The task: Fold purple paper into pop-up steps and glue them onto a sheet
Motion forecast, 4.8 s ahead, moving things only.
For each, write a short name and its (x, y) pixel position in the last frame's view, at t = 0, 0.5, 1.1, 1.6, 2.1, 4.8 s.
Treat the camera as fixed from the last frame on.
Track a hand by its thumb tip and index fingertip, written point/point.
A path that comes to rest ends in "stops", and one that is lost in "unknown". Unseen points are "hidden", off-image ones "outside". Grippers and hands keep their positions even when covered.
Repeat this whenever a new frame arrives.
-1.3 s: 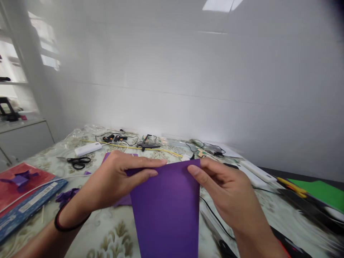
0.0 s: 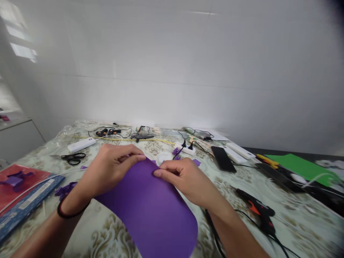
purple paper sheet: (153, 206) (128, 194) (145, 222) (145, 237) (145, 242) (159, 218)
left hand: (143, 155)/(144, 162) (113, 150)/(108, 157) (119, 200)/(130, 186) (129, 217)/(140, 203) (134, 225)/(145, 205) (127, 204)/(132, 200)
right hand: (152, 171)/(163, 187) (178, 196)/(175, 180) (159, 206)/(156, 209) (159, 205)/(161, 220) (158, 206)/(171, 226) (179, 196)/(178, 199)

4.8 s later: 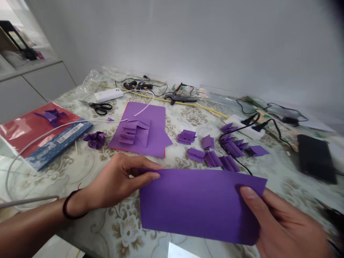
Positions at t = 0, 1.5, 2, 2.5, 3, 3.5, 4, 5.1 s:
purple paper sheet: (199, 204) (173, 230) (176, 228) (173, 196) (174, 195) (174, 196) (174, 190) (170, 180)
left hand: (158, 175)/(165, 172) (165, 197)/(186, 183) (162, 190)/(181, 176) (154, 167)/(161, 146) (155, 164)/(157, 143) (155, 164)/(158, 143) (153, 162)/(156, 141) (147, 157)/(151, 137)
right hand: (234, 187)/(224, 186) (200, 193)/(220, 223) (204, 192)/(208, 214) (217, 178)/(202, 184) (223, 179)/(211, 193) (234, 181)/(222, 199) (224, 180)/(215, 200) (190, 190)/(189, 215)

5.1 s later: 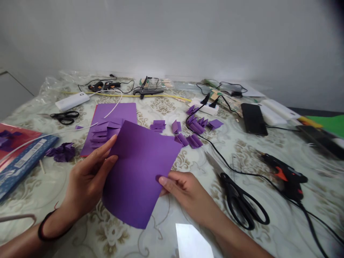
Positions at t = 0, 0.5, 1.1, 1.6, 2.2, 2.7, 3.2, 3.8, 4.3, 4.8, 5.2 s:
purple paper sheet: (139, 172) (140, 167) (146, 159) (151, 145) (148, 145) (153, 153) (154, 160) (154, 170) (153, 175) (150, 178) (147, 193)
left hand: (114, 157)/(116, 137) (115, 154)/(112, 134) (124, 163)/(118, 129) (132, 169)/(135, 165) (136, 171)/(134, 173) (138, 173)/(137, 176) (138, 176)/(133, 194) (140, 181)/(129, 204) (134, 185)/(114, 196) (131, 186)/(111, 194) (134, 169)/(137, 174)
right hand: (156, 175)/(160, 196) (152, 183)/(156, 203) (162, 174)/(167, 190) (165, 168)/(174, 183) (162, 169)/(171, 181) (165, 166)/(165, 179) (168, 164)/(174, 183) (175, 159)/(177, 175) (186, 155)/(185, 170) (193, 154)/(185, 163) (182, 160)/(173, 160)

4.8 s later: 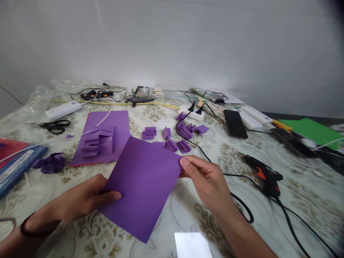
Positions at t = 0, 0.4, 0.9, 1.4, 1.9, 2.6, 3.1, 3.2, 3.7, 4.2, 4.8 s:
purple paper sheet: (141, 185) (137, 200) (133, 211) (135, 215) (134, 222) (134, 225) (136, 225) (136, 223) (134, 219) (134, 211) (133, 187)
left hand: (122, 195)/(102, 204) (125, 177)/(128, 182) (121, 176)/(118, 191) (122, 179)/(118, 195) (124, 184)/(129, 169) (126, 188)/(137, 182) (123, 183)/(135, 180) (122, 181)/(133, 177) (120, 176)/(128, 171) (117, 169)/(120, 162) (111, 155)/(110, 146)
right hand: (179, 160)/(173, 168) (170, 166)/(163, 166) (162, 174)/(162, 181) (162, 177)/(171, 192) (156, 182)/(169, 200) (155, 177)/(173, 195) (153, 178)/(169, 194) (152, 180)/(170, 195) (150, 183)/(168, 197) (149, 186)/(169, 198) (153, 179)/(160, 190)

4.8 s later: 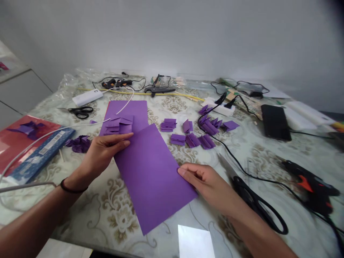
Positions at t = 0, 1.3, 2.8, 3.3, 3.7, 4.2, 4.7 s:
purple paper sheet: (153, 174) (162, 175) (150, 204) (160, 192) (161, 198) stops
left hand: (132, 141)/(130, 133) (134, 162)/(140, 148) (148, 177)/(146, 184) (144, 163)/(133, 174) (141, 166)/(124, 179) (142, 167)/(127, 181) (141, 166)/(124, 180)
right hand: (174, 169)/(179, 181) (192, 164)/(185, 168) (175, 177)/(175, 183) (181, 169)/(183, 181) (182, 171)/(192, 189) (183, 171)/(194, 191) (182, 172)/(190, 190)

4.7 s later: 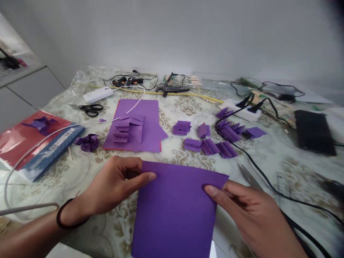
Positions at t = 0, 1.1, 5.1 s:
purple paper sheet: (176, 214) (177, 232) (174, 210)
left hand: (154, 174)/(133, 186) (160, 187)/(168, 170) unknown
right hand: (202, 185)/(209, 206) (187, 183)/(209, 207) (214, 175)/(205, 182)

